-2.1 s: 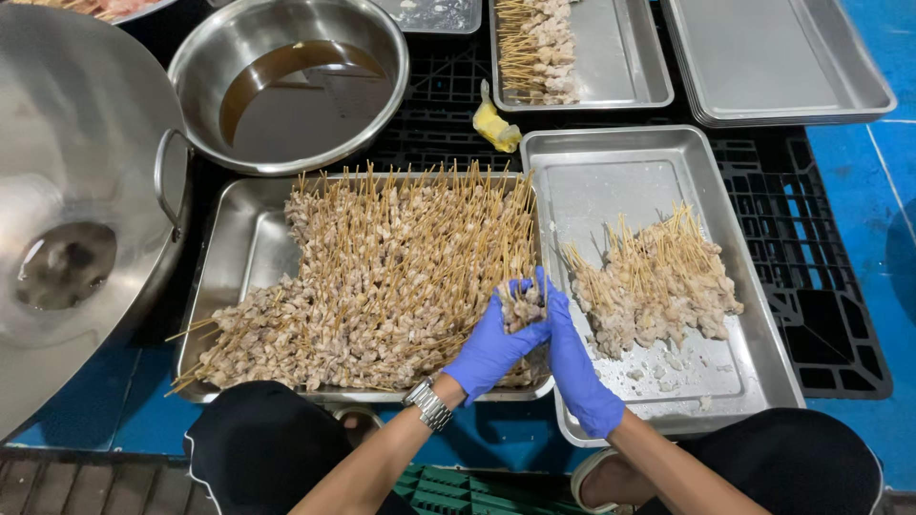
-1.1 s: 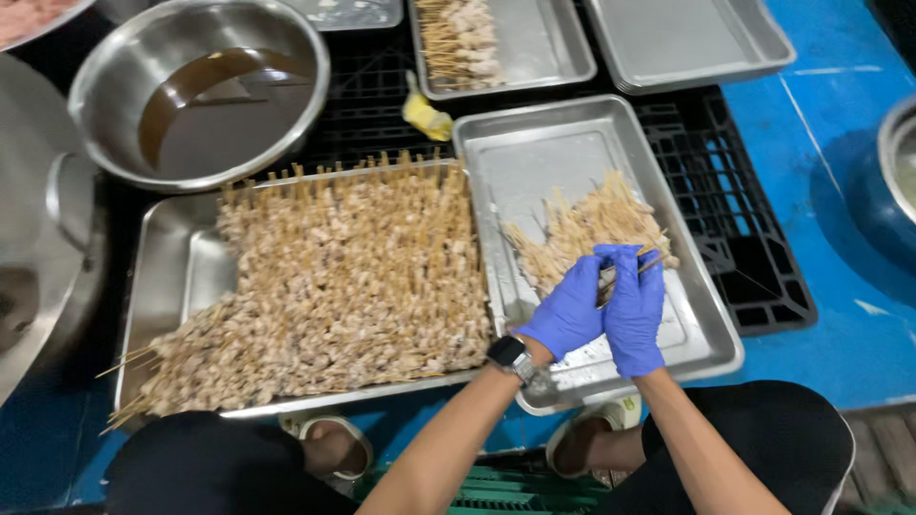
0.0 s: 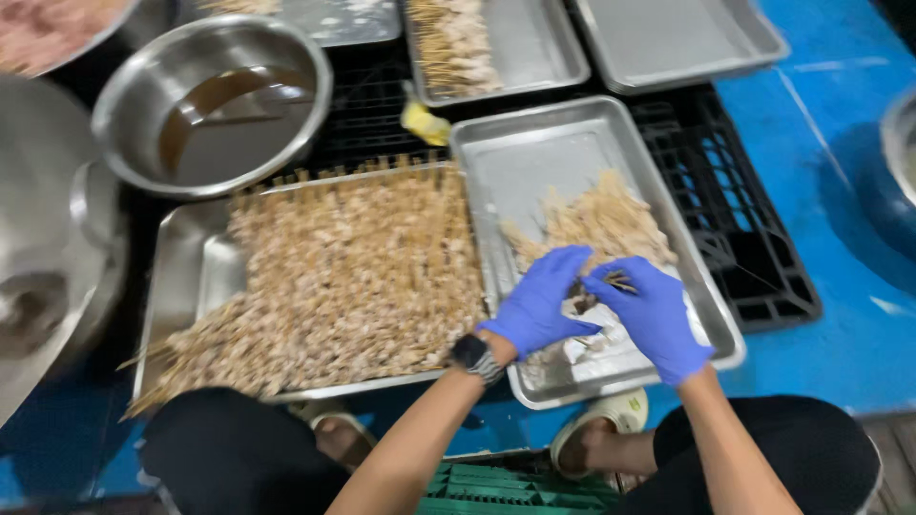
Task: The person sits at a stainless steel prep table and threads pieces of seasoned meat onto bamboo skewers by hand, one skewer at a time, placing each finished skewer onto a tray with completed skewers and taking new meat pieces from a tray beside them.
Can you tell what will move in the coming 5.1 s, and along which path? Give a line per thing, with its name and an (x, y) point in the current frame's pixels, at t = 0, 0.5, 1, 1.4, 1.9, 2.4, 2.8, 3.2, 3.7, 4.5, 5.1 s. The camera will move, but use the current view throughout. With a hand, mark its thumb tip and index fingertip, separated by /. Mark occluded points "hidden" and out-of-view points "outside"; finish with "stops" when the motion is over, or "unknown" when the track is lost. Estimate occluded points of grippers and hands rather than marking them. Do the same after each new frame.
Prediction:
bunch of meat skewers: (584, 296) (323, 218) (246, 247) (245, 232) hidden hidden hidden hidden hidden hidden hidden
small bunch of meat skewers: hidden (560, 342) (560, 342) (560, 342) (560, 342) (561, 332) (557, 336) (566, 333) (592, 340) (217, 258) hidden
left hand: (593, 324)/(586, 260) (348, 236)/(336, 219) (260, 252)/(253, 247) (214, 233)/(244, 236) (259, 239)/(273, 263) (241, 240)/(239, 276) (221, 221)/(215, 249) (193, 220)/(209, 225) (159, 217)/(178, 200) (34, 254)/(51, 240) (156, 273)/(161, 272)
right hand: (593, 289)/(599, 278) (572, 257)/(569, 240) (570, 248)/(561, 239) (559, 263)/(550, 247) (542, 269)/(543, 253) (599, 331)/(577, 314) (584, 337)/(586, 329) (592, 332)/(587, 325) (623, 348)/(621, 337) (271, 263)/(285, 256) (155, 249)/(145, 249)

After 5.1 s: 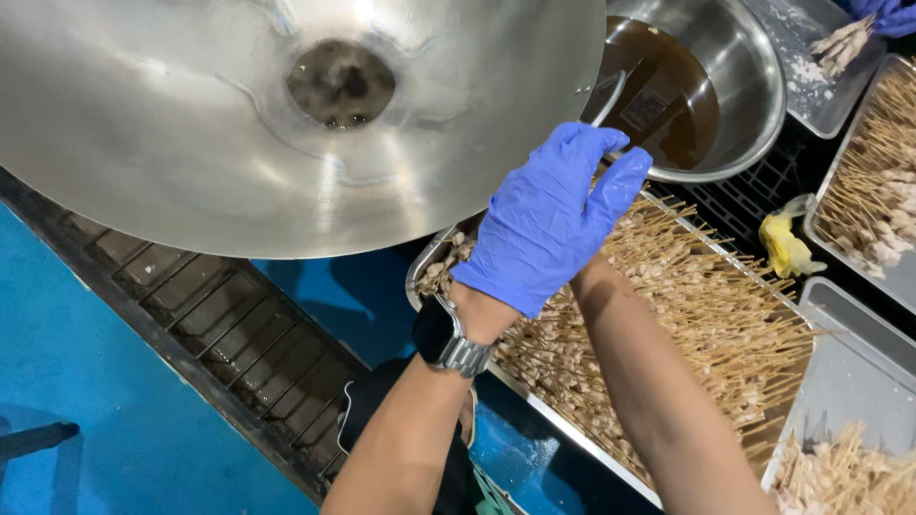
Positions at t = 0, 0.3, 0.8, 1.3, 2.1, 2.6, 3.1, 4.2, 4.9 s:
large bunch of meat skewers: hidden hidden hidden hidden (767, 477) (760, 454) (760, 470) (768, 473) (742, 452)
left hand: (569, 214)/(555, 205) (574, 219)/(560, 210) (578, 221)/(562, 212) (668, 173)/(650, 155) (724, 228)/(701, 206) (745, 287)/(730, 265) (768, 308)/(753, 283) (760, 327)/(747, 297) (770, 348)/(748, 315)
right hand: (551, 172)/(536, 159) (548, 187)/(528, 181) (517, 198)/(510, 196) (584, 210)/(576, 187) outside/(849, 502) (743, 470)/(773, 463) (747, 472)/(766, 469) (745, 497)/(773, 494) (720, 455)/(751, 437)

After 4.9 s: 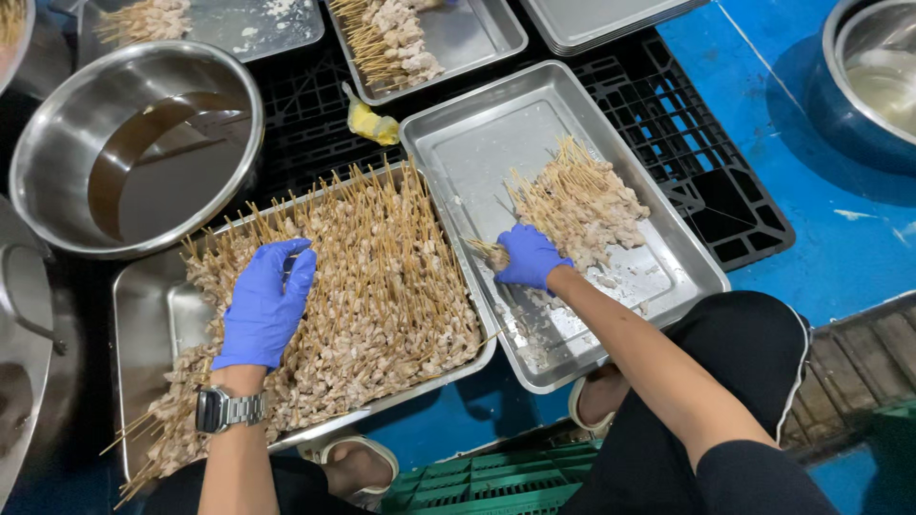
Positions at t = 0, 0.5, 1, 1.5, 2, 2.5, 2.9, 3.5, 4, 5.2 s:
large bunch of meat skewers: (505, 259) (540, 293) (560, 270) (538, 229) (538, 220) (531, 229) (502, 285) (572, 280) (654, 302) (654, 302)
few floured meat skewers: hidden hidden hidden hidden (582, 257) (558, 279) (542, 300) (591, 249) (572, 237) (569, 242)
left hand: (314, 259)/(305, 246) (326, 266)/(319, 250) (581, 269)/(580, 258) (530, 223)/(527, 212) (512, 208)/(509, 198) (501, 223)/(500, 211) (463, 279)/(470, 264) (570, 284)/(524, 268) (572, 251)/(564, 218) (581, 254)/(567, 227)
right hand: (497, 278)/(502, 243) (516, 258)/(529, 252) (547, 215)/(548, 203) (539, 241)/(545, 238) (571, 226)/(571, 210) (552, 266)/(553, 260) (545, 292)/(541, 289) (594, 226)/(591, 218) (580, 257)/(575, 233) (586, 234)/(580, 231)

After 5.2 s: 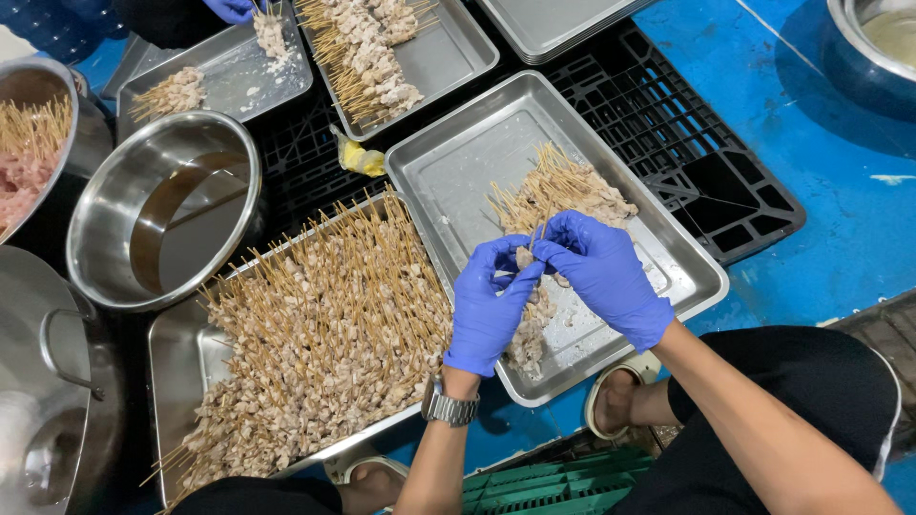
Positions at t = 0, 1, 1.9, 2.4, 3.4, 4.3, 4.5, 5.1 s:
few floured meat skewers: (527, 256) (529, 246) (549, 241) (562, 301) hidden hidden hidden hidden
small bunch of floured meat skewers: hidden hidden hidden hidden (537, 300) (524, 282) (529, 276) (522, 266)
left hand: (539, 266)/(524, 241) (524, 271)/(515, 254) (546, 277)/(518, 237) (553, 344)/(504, 310) (539, 307)/(531, 287) (528, 301)/(519, 275) (521, 294)/(518, 269) (510, 279)/(513, 260)
right hand: (540, 247)/(538, 244) (531, 259)/(534, 238) (544, 243)/(542, 236) (548, 273)/(560, 257) (554, 297)/(550, 278) (542, 287)/(536, 270) (544, 276)/(534, 264) (530, 284)/(520, 253)

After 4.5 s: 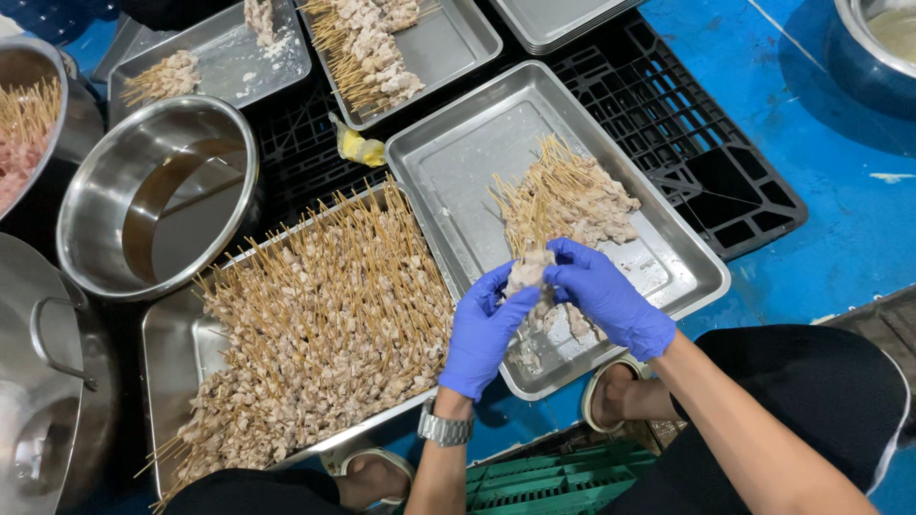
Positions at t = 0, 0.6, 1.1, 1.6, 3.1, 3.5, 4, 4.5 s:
left hand: (524, 288)/(520, 262) (513, 272)/(515, 253) (520, 273)/(524, 260) (513, 274)/(515, 254) (527, 287)/(522, 268) (526, 283)/(520, 263) (530, 287)/(527, 264) (527, 275)/(525, 256)
right hand: (547, 269)/(537, 257) (533, 278)/(524, 246) (527, 286)/(531, 255) (523, 289)/(537, 264) (541, 273)/(536, 261) (543, 276)/(538, 261) (557, 269)/(543, 253) (539, 265)/(536, 259)

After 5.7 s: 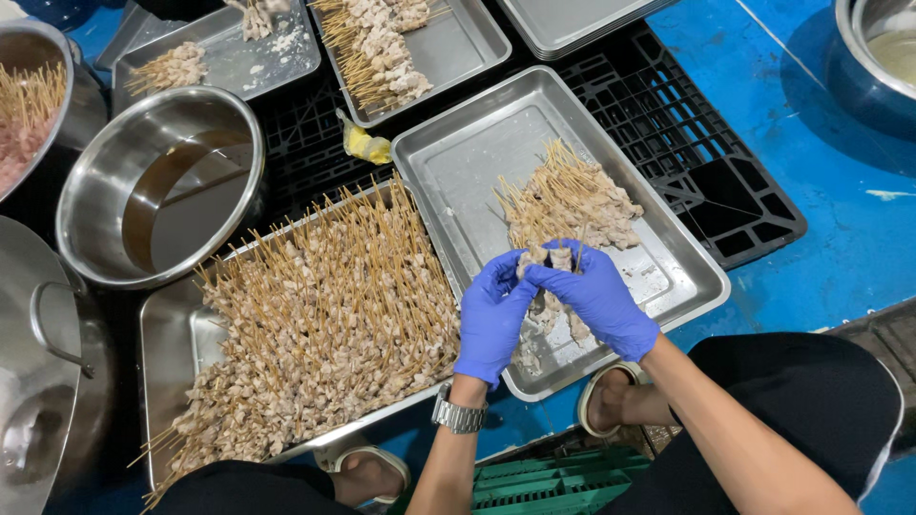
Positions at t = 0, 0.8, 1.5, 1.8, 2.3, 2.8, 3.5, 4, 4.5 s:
large bunch of meat skewers: (541, 312) (541, 312) (541, 312) (541, 312) (541, 312) (541, 312) (530, 318) (531, 334) (526, 330)
left hand: (534, 277)/(528, 255) (522, 272)/(515, 251) (526, 279)/(518, 252) (529, 274)/(523, 248) (513, 269)/(507, 245) (543, 273)/(528, 245) (535, 328)/(531, 311) (526, 316)/(524, 301) (537, 330)/(529, 288)
right hand: (535, 267)/(536, 258) (534, 273)/(536, 256) (536, 268)/(534, 260) (546, 260)/(540, 260) (550, 256)/(543, 260) (556, 249)/(555, 247) (526, 333)/(520, 309) (529, 319)/(529, 303) (530, 309)/(528, 302)

